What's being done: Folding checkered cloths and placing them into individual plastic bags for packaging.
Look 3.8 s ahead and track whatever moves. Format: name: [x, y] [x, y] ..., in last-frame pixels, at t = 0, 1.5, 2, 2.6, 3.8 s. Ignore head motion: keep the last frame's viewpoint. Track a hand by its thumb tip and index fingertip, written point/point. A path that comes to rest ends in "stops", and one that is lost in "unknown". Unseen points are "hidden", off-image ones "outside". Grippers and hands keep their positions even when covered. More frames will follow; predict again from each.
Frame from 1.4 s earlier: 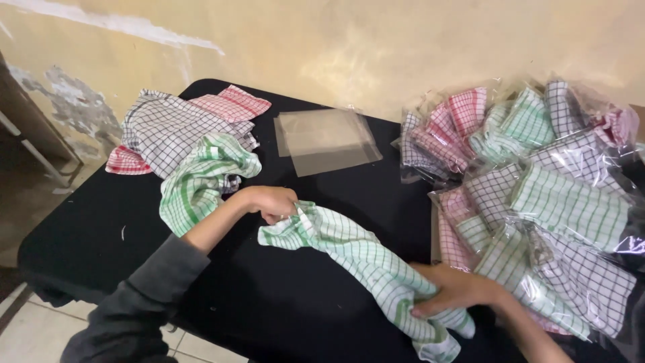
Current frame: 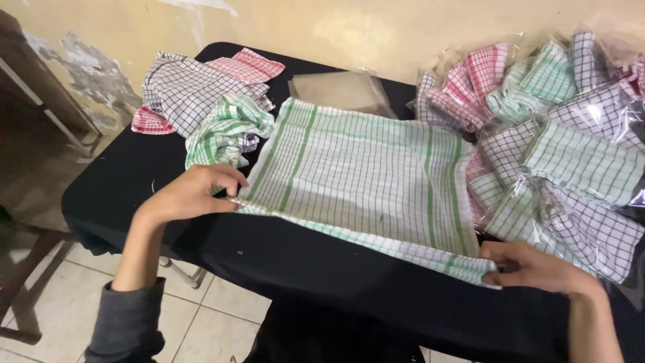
green and white checkered cloth: [361, 187] [365, 170] [367, 170] [367, 171] [359, 188]
left hand: [237, 208]/[223, 204] [269, 150]/[260, 142] [282, 112]/[278, 108] [285, 109]/[286, 107] [252, 159]/[268, 163]
right hand: [482, 280]/[492, 276] [467, 194]/[468, 191] [467, 158]/[476, 149] [443, 153]/[447, 142] [459, 217]/[460, 213]

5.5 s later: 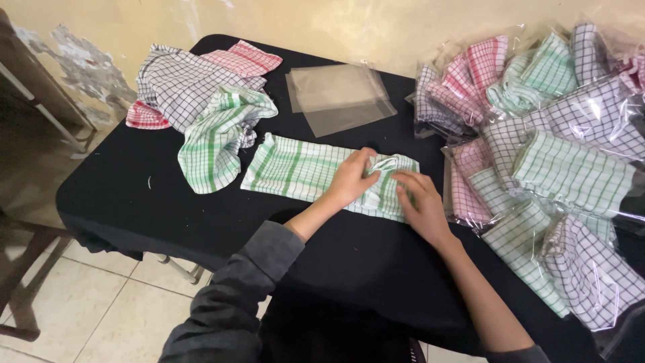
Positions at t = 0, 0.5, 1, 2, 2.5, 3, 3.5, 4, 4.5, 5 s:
green and white checkered cloth: [329, 176] [329, 177] [328, 177] [330, 178] [357, 175] [354, 177] [353, 178] [345, 179] [399, 183] [369, 186]
left hand: [379, 175]/[377, 157] [377, 182]/[389, 170] [377, 181]/[389, 154] [377, 186]/[378, 163] [390, 168]/[395, 172] [371, 165]/[364, 142] [368, 175]/[359, 142] [371, 175]/[363, 156] [363, 155]/[357, 146] [357, 152]/[353, 153]
right hand: [396, 188]/[390, 176] [387, 197]/[397, 172] [388, 196]/[399, 171] [406, 194]/[419, 198] [419, 183]/[424, 172] [385, 201]/[382, 176] [395, 205]/[382, 187] [397, 193]/[410, 196] [446, 178]/[459, 176] [364, 220]/[358, 203]

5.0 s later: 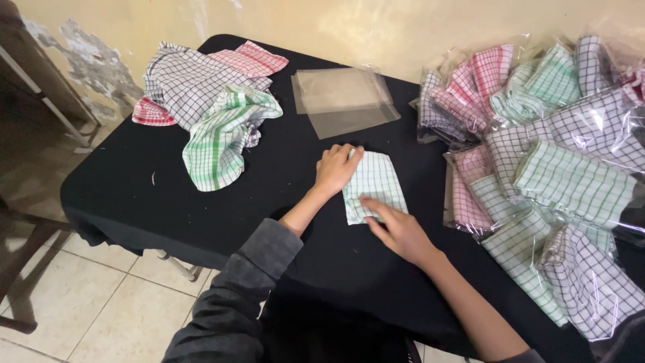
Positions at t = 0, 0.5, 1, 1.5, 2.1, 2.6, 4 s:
clear plastic bag: [349, 106] [349, 106] [351, 106] [351, 106] [371, 122] [417, 138] [431, 131]
left hand: [360, 153]/[356, 155] [362, 141]/[357, 134] [352, 112]/[344, 108] [336, 119]/[332, 114] [343, 124]/[345, 124] [368, 146]/[371, 131] [413, 171]/[423, 171]
right hand: [366, 220]/[360, 203] [293, 284]/[273, 227] [256, 289]/[240, 273] [264, 343]/[218, 313] [427, 160]/[429, 150] [449, 153]/[444, 151] [446, 133]/[441, 134]

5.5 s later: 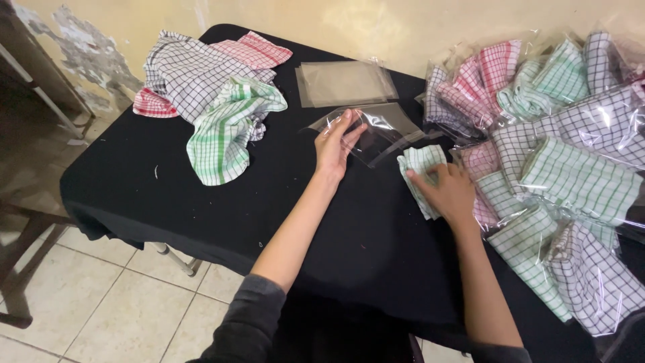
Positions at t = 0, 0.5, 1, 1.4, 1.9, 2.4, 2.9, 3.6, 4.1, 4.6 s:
green and white checkered cloth: [423, 175] [424, 171] [396, 167] [398, 166] [406, 164] [421, 163] [399, 157] [402, 149] [388, 154] [403, 148]
clear plastic bag: [368, 131] [368, 131] [368, 133] [369, 130] [384, 141] [415, 144] [388, 140] [407, 145] [383, 149] [411, 161]
left hand: [350, 111]/[354, 110] [351, 113]/[354, 112] [355, 117]/[357, 113] [354, 116]/[355, 110] [378, 125]/[380, 115] [419, 164]/[408, 126] [397, 141]/[396, 139] [421, 164]/[406, 137] [349, 112]/[371, 107] [387, 130]/[399, 130]
right hand: [408, 174]/[430, 175] [424, 182]/[421, 156] [401, 182]/[386, 163] [402, 183]/[388, 161] [404, 178]/[394, 159] [419, 169]/[420, 140] [387, 177]/[403, 146] [398, 178]/[397, 154] [380, 183]/[378, 158] [389, 179]/[399, 153]

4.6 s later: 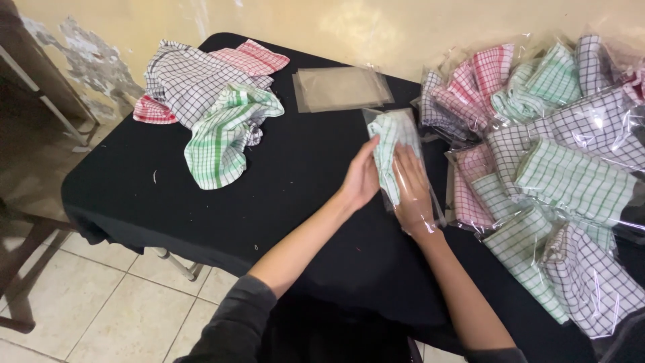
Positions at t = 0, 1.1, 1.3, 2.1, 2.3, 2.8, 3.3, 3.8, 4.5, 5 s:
green and white checkered cloth: [393, 151] [417, 146] [507, 128] [586, 131] [599, 139] stops
green and white checkered cloth: [226, 133] [226, 133] [226, 133] [226, 133] [226, 133] [227, 130] [382, 179] [406, 168] [415, 206] [400, 161]
clear plastic bag: [401, 163] [421, 148] [509, 128] [586, 131] [599, 139] stops
left hand: [380, 134]/[393, 134] [403, 161]/[387, 137] [391, 158]/[389, 138] [340, 134]/[346, 117] [278, 117]/[279, 95] [306, 104]/[309, 101] [423, 113]/[431, 112] [277, 66]/[281, 71] [284, 135]/[285, 119] [293, 114]/[279, 105]
right hand: [384, 182]/[393, 156] [446, 150]/[461, 135] [530, 134]/[595, 134] [586, 143]/[590, 135] [531, 143]/[527, 137] [453, 160]/[457, 142] [451, 174]/[445, 166] [536, 210]/[525, 215] [536, 206]/[521, 163] [520, 153]/[479, 145]

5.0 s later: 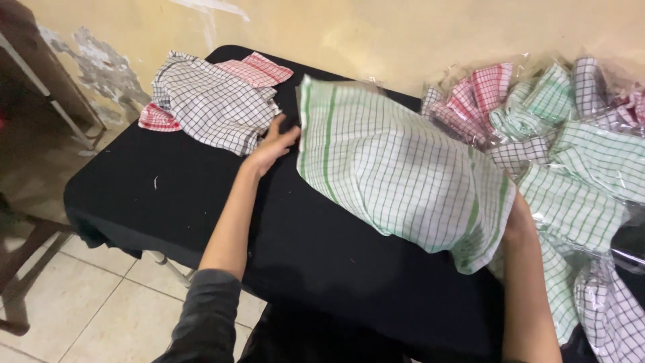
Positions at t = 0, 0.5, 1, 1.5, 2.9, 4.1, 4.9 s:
green and white checkered cloth: [401, 171] [403, 194] [394, 177] [396, 185] [367, 232] [370, 201] [370, 184]
left hand: [298, 123]/[285, 114] [316, 191]/[338, 163] [323, 166]/[321, 123] [335, 158]/[339, 153] [292, 148]/[282, 140] [331, 168]/[322, 165] [321, 180]/[339, 157]
right hand: [520, 167]/[480, 158] [472, 204]/[462, 188] [469, 202]/[469, 169] [455, 239]/[434, 227] [446, 196]/[446, 188] [382, 308]/[383, 287] [418, 222]/[417, 203]

